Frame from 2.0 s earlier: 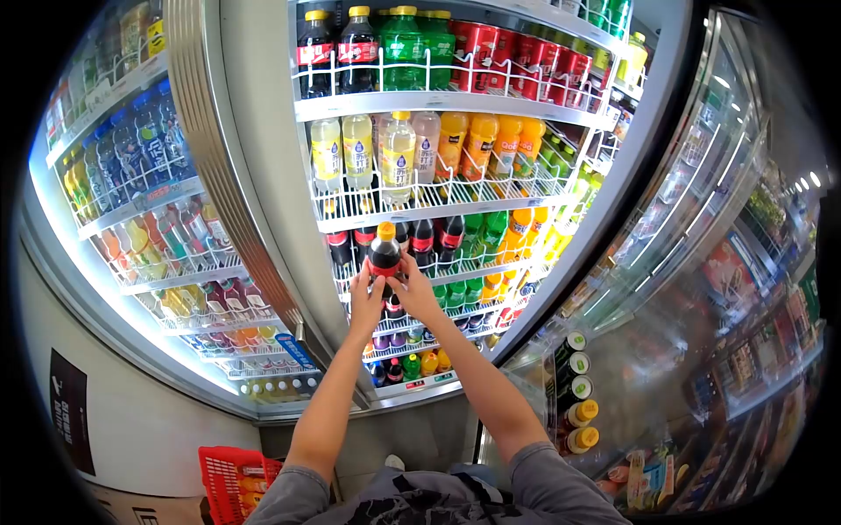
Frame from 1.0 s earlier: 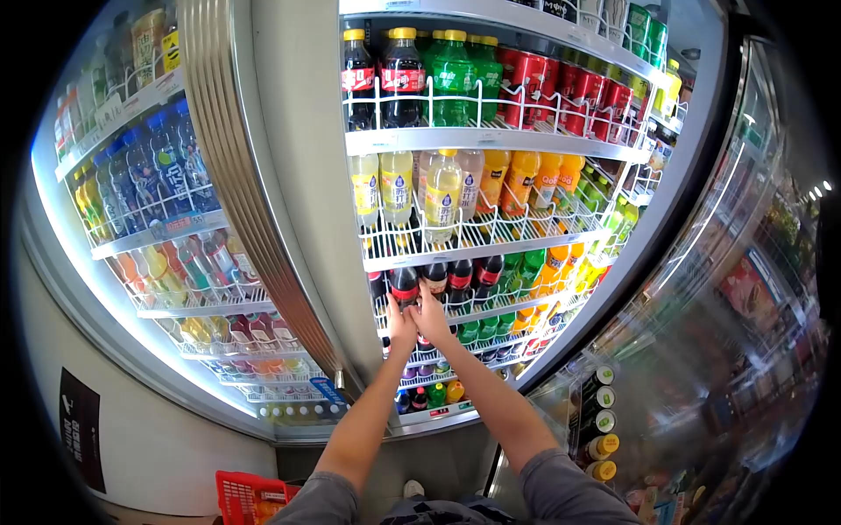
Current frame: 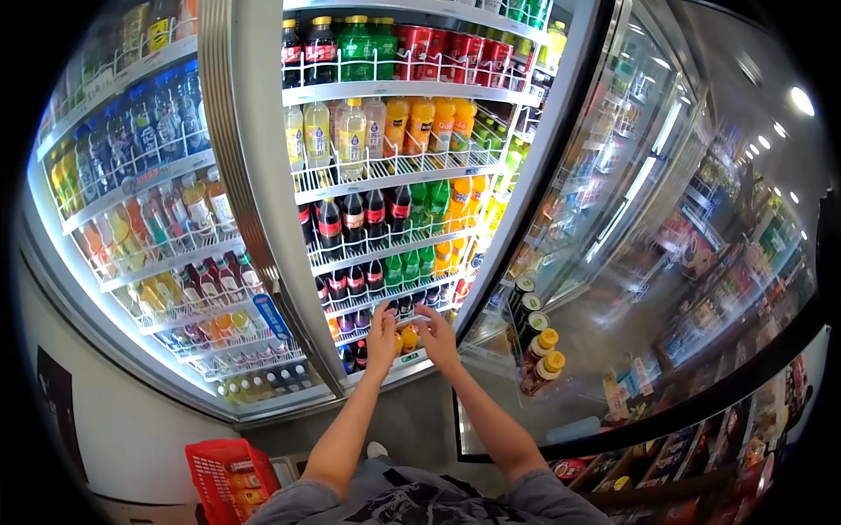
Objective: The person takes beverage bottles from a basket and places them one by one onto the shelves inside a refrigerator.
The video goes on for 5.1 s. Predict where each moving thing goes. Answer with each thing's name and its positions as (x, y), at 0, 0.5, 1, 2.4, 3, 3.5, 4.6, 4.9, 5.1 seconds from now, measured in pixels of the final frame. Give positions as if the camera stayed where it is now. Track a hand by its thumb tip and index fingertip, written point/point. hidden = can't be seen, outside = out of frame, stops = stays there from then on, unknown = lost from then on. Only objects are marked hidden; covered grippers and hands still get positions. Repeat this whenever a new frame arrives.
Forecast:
pale pink soda water bottle with yellow cap: hidden outside outside outside outside outside (225, 518) (231, 498) (233, 474)
left hand: (390, 317)/(386, 304) (365, 415)/(364, 400) (258, 464)/(253, 449) outside (279, 523)/outside (280, 522)/(281, 524) outside/(237, 519) (226, 509)/(235, 496) (228, 488)/(234, 474)
right hand: (419, 323)/(420, 308) (448, 373)/(434, 366) (306, 422)/(293, 419) (206, 515)/(209, 518) outside outside (191, 502)/(196, 498) (192, 472)/(198, 469) (208, 455)/(204, 444)

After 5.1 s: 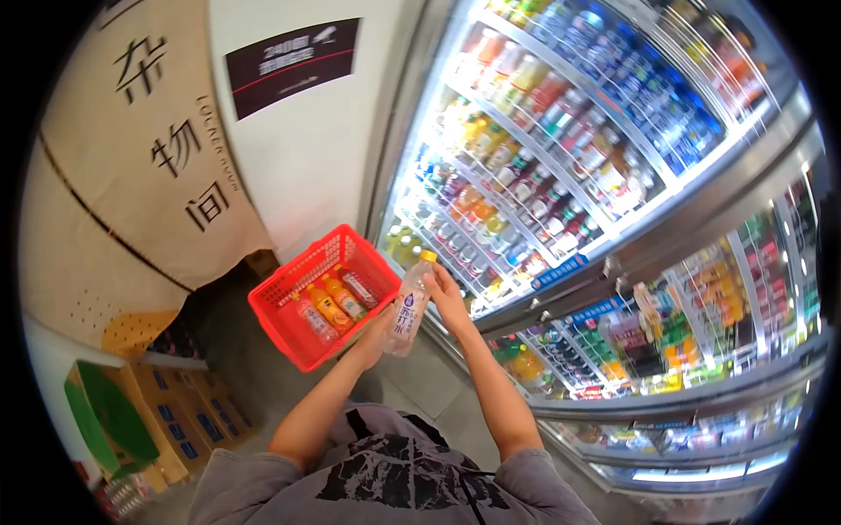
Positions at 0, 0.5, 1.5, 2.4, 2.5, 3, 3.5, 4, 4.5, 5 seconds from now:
pale pink soda water bottle with yellow cap: (410, 306) (519, 333) (565, 296) (537, 332) (544, 348) (569, 449) (584, 497) (611, 451) (682, 345) (722, 295)
glass refrigerator door: (657, 325) (657, 325) (689, 321) (677, 339) (657, 340) (628, 406) (667, 502) (696, 495) stops
left hand: (391, 307)/(407, 306) (503, 336)/(516, 333) (556, 294)/(561, 295) (525, 329)/(536, 332) (534, 346)/(544, 349) (560, 451)/(571, 449) (579, 493)/(585, 498) (608, 446)/(611, 454) (682, 342)/(676, 345) (719, 293)/(719, 282)
right hand: (426, 277)/(424, 264) (517, 356)/(524, 329) (602, 284)/(598, 303) (587, 334)/(577, 344) (588, 358)/(576, 369) (571, 486)/(566, 483) outside (612, 491)/(624, 485) (682, 357)/(689, 350) (720, 307)/(733, 303)

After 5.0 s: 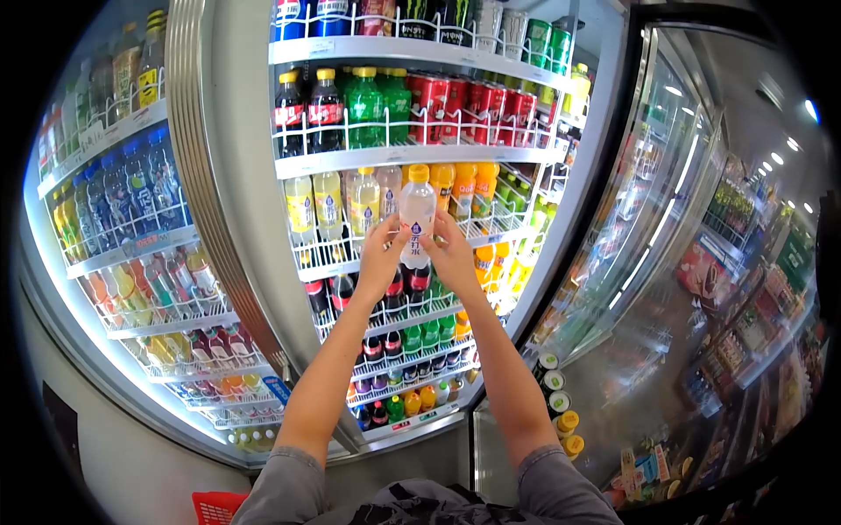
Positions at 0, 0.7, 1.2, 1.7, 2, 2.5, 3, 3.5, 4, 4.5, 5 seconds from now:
pale pink soda water bottle with yellow cap: (417, 219) (401, 201) (394, 202) stops
left hand: (404, 230)/(397, 216) (393, 215)/(388, 203) (394, 236)/(391, 219) (411, 290)/(414, 281) (425, 342)/(428, 332) (378, 475)/(376, 463) (283, 511)/(279, 501) (185, 514)/(183, 506) outside outside outside
right hand: (422, 239)/(437, 209) (403, 217)/(416, 193) (401, 219)/(411, 196) (433, 289)/(433, 271) (441, 352)/(437, 336) (447, 450)/(429, 444) (295, 492)/(277, 484) (185, 477)/(181, 473) outside outside outside

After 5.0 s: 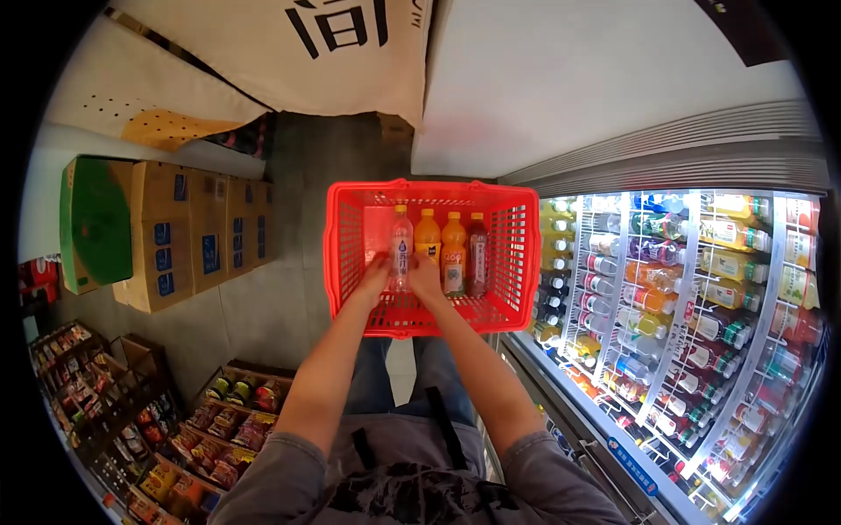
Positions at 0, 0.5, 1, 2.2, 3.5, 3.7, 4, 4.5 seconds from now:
pale pink soda water bottle with yellow cap: (401, 248) (387, 252) (405, 277) outside outside outside outside outside
left hand: (389, 259)/(390, 255) (386, 256)/(390, 254) (388, 286)/(401, 274) outside outside/(587, 519) outside/(585, 522) outside outside
right hand: (412, 259)/(410, 256) (400, 265)/(404, 259) (412, 300)/(422, 270) outside outside outside outside outside

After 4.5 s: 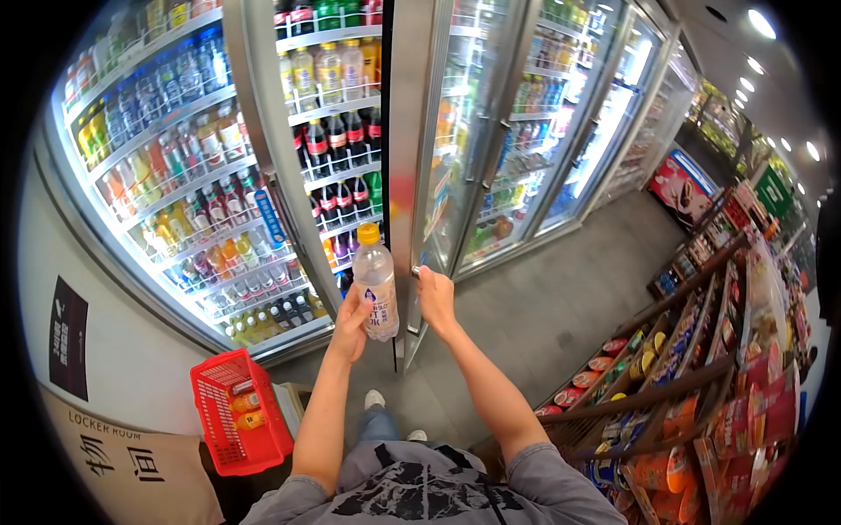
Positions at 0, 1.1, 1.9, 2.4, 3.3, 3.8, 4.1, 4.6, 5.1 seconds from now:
pale pink soda water bottle with yellow cap: (376, 282) (482, 250) (331, 140) (334, 125) (366, 82) (366, 60) (365, 62) (367, 60) (381, 66)
glass refrigerator door: (431, 184) (591, 161) stops
left hand: (370, 300)/(373, 276) (474, 252)/(480, 239) (312, 136)/(320, 134) (317, 120)/(320, 117) (351, 75)/(347, 73) (355, 56)/(353, 53) (354, 61)/(353, 58) (359, 65)/(352, 58) (363, 65)/(360, 57)
right hand: (422, 267)/(423, 289) (497, 258)/(501, 244) (340, 137)/(339, 124) (333, 123)/(337, 107) (358, 89)/(372, 68) (361, 65)/(374, 49) (361, 67)/(374, 51) (362, 67)/(374, 52) (366, 72)/(380, 58)

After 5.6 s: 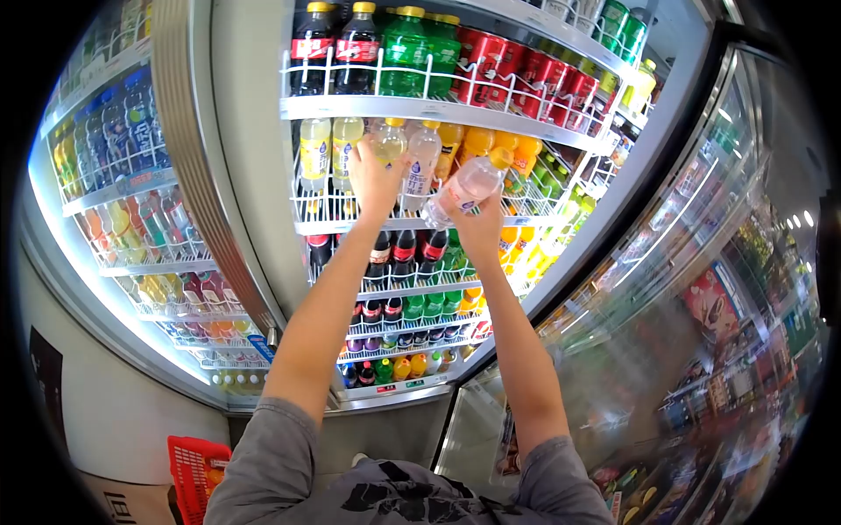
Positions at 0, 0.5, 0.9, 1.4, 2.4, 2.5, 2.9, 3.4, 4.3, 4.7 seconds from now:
pale pink soda water bottle with yellow cap: (468, 188) (459, 192) (451, 185) (411, 161) (387, 158) (387, 163) (387, 163) (387, 163) hidden hidden
yellow-label soda water bottle: (384, 151) (377, 161) (347, 152) (339, 151) (346, 156) (347, 159) (347, 159) (347, 159) hidden hidden
left hand: (404, 158)/(372, 137) (402, 172)/(369, 146) (379, 166)/(337, 139) (364, 162)/(330, 143) (360, 181)/(317, 155) (361, 196)/(320, 170) (403, 315)/(390, 286) (337, 443)/(329, 426) (174, 498)/(170, 490) outside/(198, 522)
right hand: (444, 201)/(475, 182) (439, 204)/(472, 183) (428, 201)/(464, 177) (391, 181)/(432, 150) (381, 176)/(408, 141) (388, 182)/(409, 151) (412, 307)/(414, 291) (392, 434)/(387, 422) (185, 480)/(183, 476) (193, 490)/(193, 490)

